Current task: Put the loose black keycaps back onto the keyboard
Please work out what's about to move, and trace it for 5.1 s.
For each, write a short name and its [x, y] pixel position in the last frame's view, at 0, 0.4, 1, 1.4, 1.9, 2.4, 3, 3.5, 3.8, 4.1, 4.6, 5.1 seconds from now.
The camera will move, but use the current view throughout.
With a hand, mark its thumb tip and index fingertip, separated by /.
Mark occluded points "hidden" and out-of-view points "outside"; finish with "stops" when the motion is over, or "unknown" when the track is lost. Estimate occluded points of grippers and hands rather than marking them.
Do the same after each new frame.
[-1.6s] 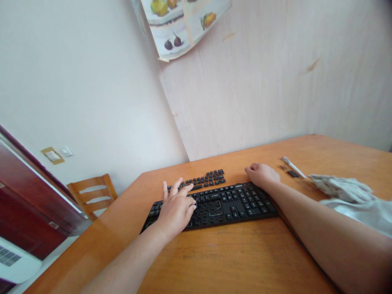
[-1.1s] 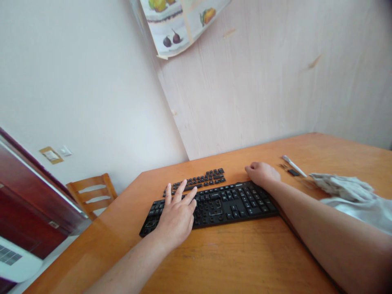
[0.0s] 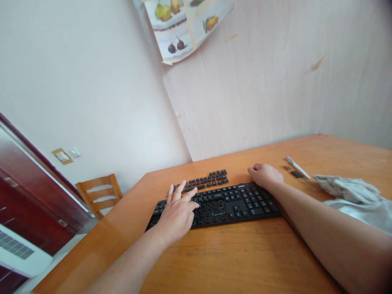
small black keycap: [211, 174] [211, 174] [211, 174] [210, 173] [210, 173] [209, 172] [209, 170] [204, 179] [201, 195] [202, 202] [203, 202] hidden
left hand: [189, 211]/[200, 209] [188, 211]/[199, 209] [195, 181]/[200, 181] [204, 174]/[210, 174] [206, 173]/[210, 174] [209, 173]/[209, 172] [208, 173]/[209, 173] [203, 182]/[202, 181] [199, 198]/[200, 197] [200, 205]/[201, 204] [202, 205]/[203, 205] [201, 207]/[206, 207]

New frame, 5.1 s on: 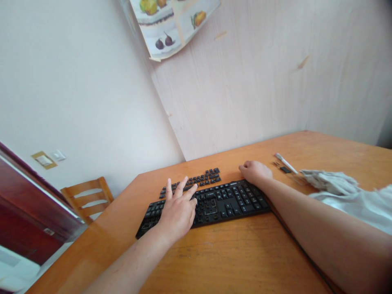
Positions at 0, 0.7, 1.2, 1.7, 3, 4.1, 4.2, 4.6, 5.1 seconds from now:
small black keycap: [207, 171] [207, 171] [207, 171] [207, 171] [206, 170] [199, 200] [199, 201] [200, 201] hidden
left hand: [194, 207]/[199, 207] [185, 210]/[197, 206] [187, 197]/[195, 196] [201, 172]/[204, 172] [206, 172]/[205, 171] [198, 204]/[198, 202] [198, 205]/[198, 203] [199, 204]/[200, 203] [197, 208]/[205, 205]

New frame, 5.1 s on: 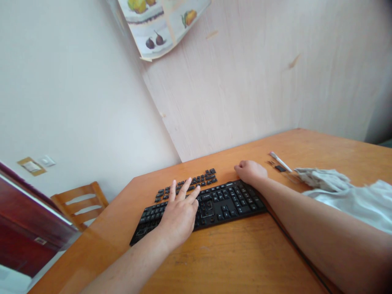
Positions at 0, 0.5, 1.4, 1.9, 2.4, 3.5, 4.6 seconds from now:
medium black keycap: [207, 171] [207, 171] [207, 171] [207, 171] [207, 171] [201, 172] [201, 203]
left hand: [193, 212]/[201, 208] [194, 214]/[201, 209] [189, 201]/[195, 201] [198, 174]/[200, 174] [206, 172]/[207, 170] [199, 175]/[199, 173] [199, 205]/[202, 205]

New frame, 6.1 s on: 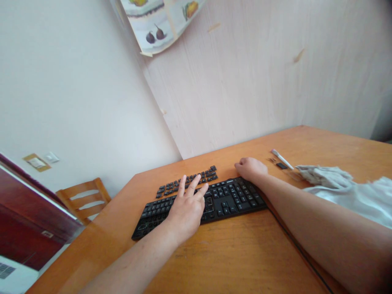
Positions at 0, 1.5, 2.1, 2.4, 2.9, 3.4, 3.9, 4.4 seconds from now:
left hand: [202, 207]/[207, 205] [116, 268]/[130, 248] [129, 195]/[130, 198] [137, 196]/[139, 200] [141, 195]/[142, 201] [143, 196]/[144, 201] stops
right hand: [238, 165]/[240, 169] [238, 165]/[243, 171] [243, 163]/[246, 168] [232, 163]/[235, 164] [220, 168]/[215, 165] [220, 167]/[217, 164] [219, 170]/[218, 168] [216, 168]/[217, 165]

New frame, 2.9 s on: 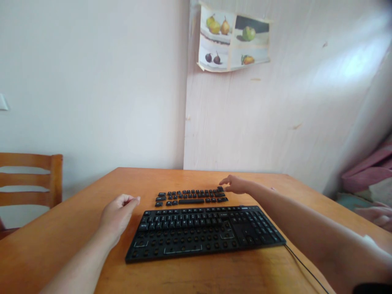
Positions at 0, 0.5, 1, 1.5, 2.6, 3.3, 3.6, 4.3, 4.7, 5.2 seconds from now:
large black Enter keycap: [220, 189] [223, 187] [223, 186] [226, 184] [231, 225] [230, 226] [230, 227] [237, 229] stops
right hand: [225, 190]/[220, 186] [225, 189]/[220, 185] [224, 192]/[222, 189] [226, 189]/[225, 186] [234, 230]/[229, 225] [234, 231]/[232, 234] [236, 233]/[230, 234] [243, 230]/[230, 225] [238, 231]/[227, 228] [242, 228]/[232, 227]

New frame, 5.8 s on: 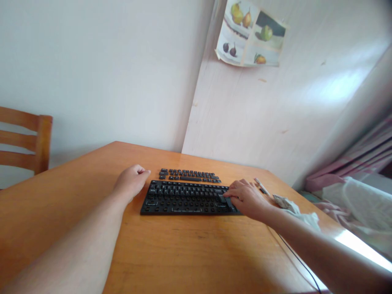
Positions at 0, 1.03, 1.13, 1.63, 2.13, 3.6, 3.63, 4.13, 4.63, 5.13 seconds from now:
wide black keycap: [164, 171] [164, 171] [164, 171] [164, 171] [164, 171] [157, 186] [157, 187] [155, 196] stops
right hand: [232, 200]/[224, 201] [222, 193]/[219, 191] [217, 188]/[215, 187] [194, 163]/[193, 165] [170, 168]/[168, 169] [156, 188]/[158, 190] [156, 191]/[158, 192] [154, 199]/[156, 199] [154, 200]/[157, 201] [156, 199]/[161, 200]

